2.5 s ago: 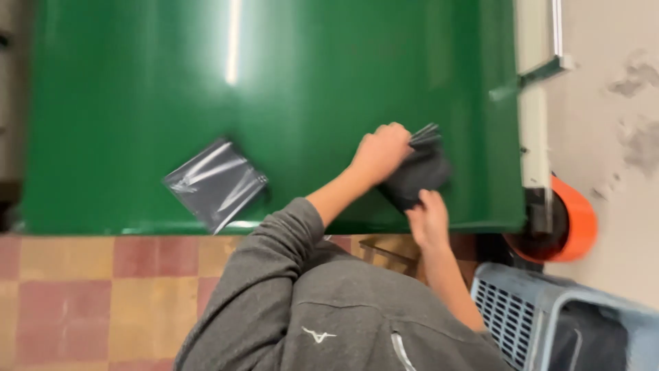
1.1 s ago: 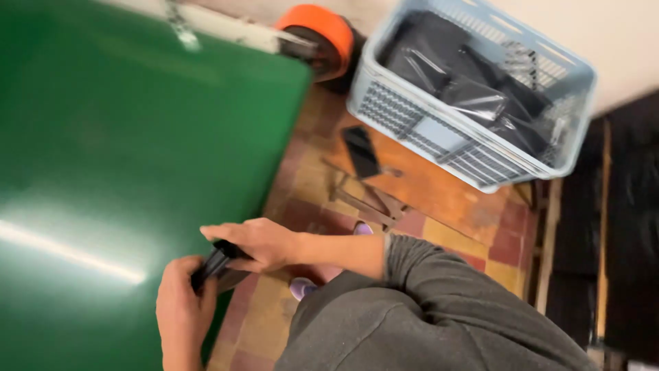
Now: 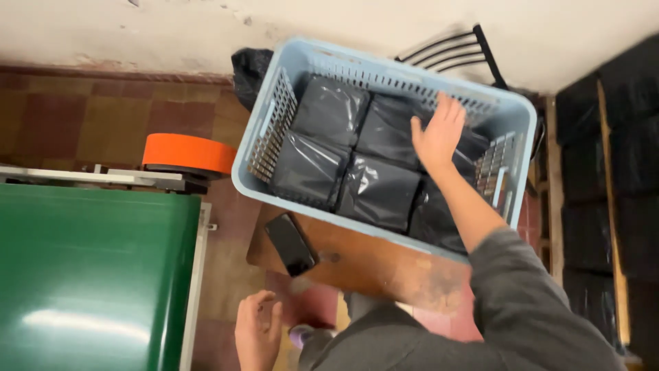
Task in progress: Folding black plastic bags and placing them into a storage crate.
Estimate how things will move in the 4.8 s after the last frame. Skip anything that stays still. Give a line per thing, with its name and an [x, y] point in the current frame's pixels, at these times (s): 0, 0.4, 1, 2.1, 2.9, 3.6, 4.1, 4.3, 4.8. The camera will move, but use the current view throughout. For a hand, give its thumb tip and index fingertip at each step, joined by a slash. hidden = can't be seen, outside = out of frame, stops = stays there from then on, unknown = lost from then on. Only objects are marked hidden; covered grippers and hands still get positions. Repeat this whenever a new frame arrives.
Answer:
left hand: [278, 304]/[269, 296] [277, 311]/[269, 300] outside outside outside outside outside outside outside
right hand: [417, 119]/[446, 98] [395, 164]/[382, 133] [353, 181]/[341, 165] outside outside outside outside outside outside

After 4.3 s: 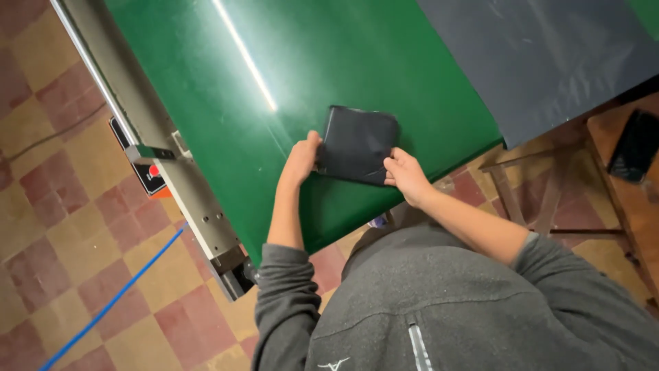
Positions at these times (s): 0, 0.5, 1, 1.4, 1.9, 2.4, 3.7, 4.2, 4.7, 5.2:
black plastic bag: [357, 145] [379, 136] [434, 122] [434, 122] [434, 122] [434, 122] [434, 122] [434, 122] [389, 93] [383, 93]
black plastic bag: [535, 57] [535, 57] outside outside outside outside outside outside [383, 74] [383, 89]
left hand: [314, 130]/[326, 154] [383, 123]/[355, 115] [565, 77]/[574, 66] outside outside outside outside outside [359, 76]/[346, 82] [360, 83]/[347, 83]
right hand: [384, 161]/[383, 161] [466, 180]/[455, 182] [590, 93]/[588, 79] outside outside outside outside outside [404, 74]/[400, 62] [399, 90]/[405, 54]

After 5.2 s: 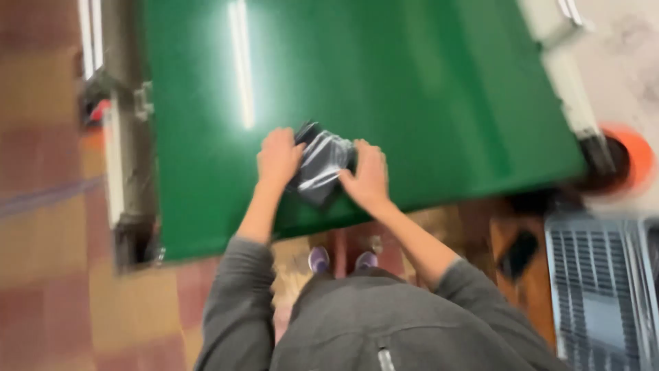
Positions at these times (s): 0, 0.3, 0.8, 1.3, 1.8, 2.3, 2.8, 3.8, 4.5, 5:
black plastic bag: [321, 167] [426, 186] outside hidden hidden hidden hidden hidden hidden hidden
black plastic bag: [323, 163] [393, 180] outside outside outside outside outside hidden hidden hidden
black plastic bag: hidden hidden hidden hidden hidden hidden [399, 86] [331, 255] [308, 312] [321, 301]
left hand: [303, 146]/[290, 140] [385, 176]/[385, 162] outside outside outside outside [531, 358]/[540, 329] [276, 328]/[275, 318] [223, 258]/[217, 257] [255, 278]/[275, 267]
right hand: [338, 171]/[356, 141] [404, 191]/[445, 147] outside outside outside outside [537, 348]/[537, 335] [371, 302]/[367, 297] [315, 229]/[316, 220] [337, 227]/[332, 219]

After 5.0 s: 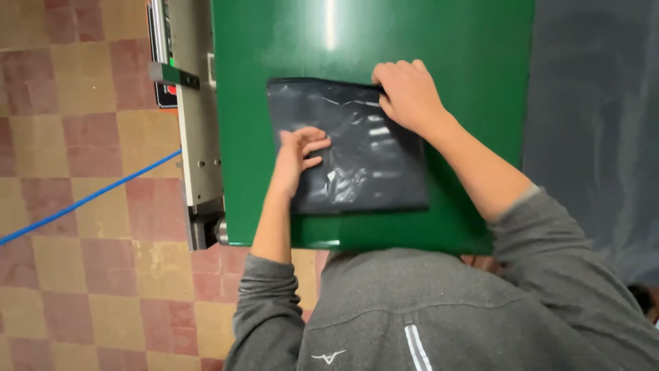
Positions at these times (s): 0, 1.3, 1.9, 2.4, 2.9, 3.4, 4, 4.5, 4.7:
black plastic bag: [348, 146] [405, 132] [400, 164] [364, 135] stops
black plastic bag: [597, 134] [597, 134] [597, 134] outside [634, 90] [642, 37] outside outside outside
left hand: [296, 131]/[319, 132] [379, 97]/[377, 121] [465, 210]/[473, 177] [555, 271]/[570, 263] [481, 50]/[478, 39] [498, 37]/[478, 15] [457, 55]/[488, 63] [498, 151]/[493, 146] [552, 115]/[528, 132]
right hand: [387, 95]/[383, 84] [422, 159]/[417, 149] [488, 251]/[478, 236] [610, 263]/[651, 248] outside [605, 9]/outside [628, 130]/[625, 121] [523, 164]/[526, 140] [528, 168]/[519, 157]

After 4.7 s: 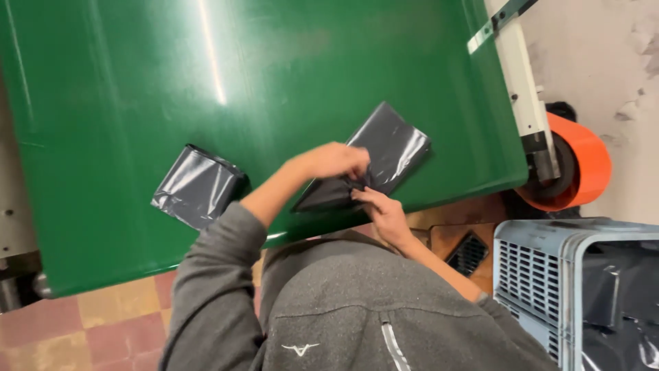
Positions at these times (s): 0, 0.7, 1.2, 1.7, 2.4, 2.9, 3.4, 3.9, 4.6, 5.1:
black plastic bag: [199, 188] [199, 188] [229, 177] [234, 175] [382, 293] outside hidden hidden hidden hidden
black plastic bag: [376, 157] [398, 165] [225, 166] [217, 174] [401, 315] outside outside outside hidden hidden
left hand: [366, 157]/[359, 173] [381, 152]/[376, 144] [214, 152]/[201, 147] [224, 156]/[215, 148] [375, 276]/[390, 273] [447, 355]/[469, 351] [449, 351]/[464, 345] [388, 313]/[398, 302] [238, 301]/[228, 277] [160, 311]/[132, 280]
right hand: [366, 204]/[357, 195] [414, 178]/[411, 174] [259, 180]/[268, 164] [249, 185]/[275, 159] [383, 294]/[400, 276] outside outside outside [286, 299]/[284, 281] [202, 304]/[188, 269]

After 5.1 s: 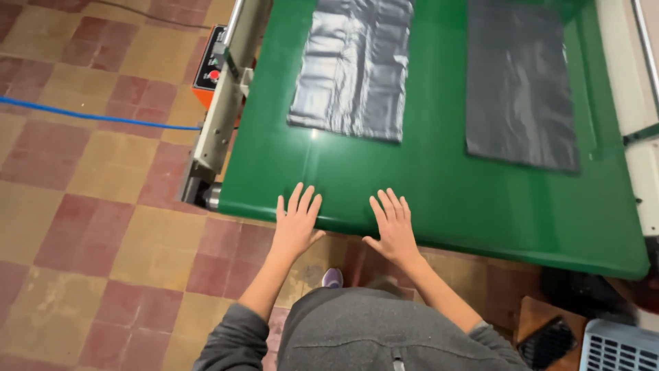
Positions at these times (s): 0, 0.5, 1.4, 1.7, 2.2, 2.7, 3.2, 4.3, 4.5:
black plastic bag: [352, 64] [335, 145] [308, 177] [309, 168] [324, 162] [344, 175] [360, 201] [435, 267] [435, 267]
black plastic bag: [520, 82] [520, 82] [520, 82] [520, 82] [520, 82] [520, 82] [520, 82] [552, 211] [575, 216]
left hand: [324, 234]/[317, 197] [276, 237]/[281, 225] [264, 115]/[256, 108] [304, 150]/[303, 148] [245, 124]/[276, 136] [297, 209]/[292, 205] [343, 167]/[326, 187] [496, 312]/[525, 289] [514, 311]/[544, 295]
right hand: [364, 239]/[374, 198] [355, 257]/[358, 244] [345, 139]/[350, 121] [349, 135]/[348, 121] [359, 197]/[356, 189] [340, 221]/[331, 194] [369, 221]/[362, 212] [519, 315]/[515, 291] [553, 321]/[548, 303]

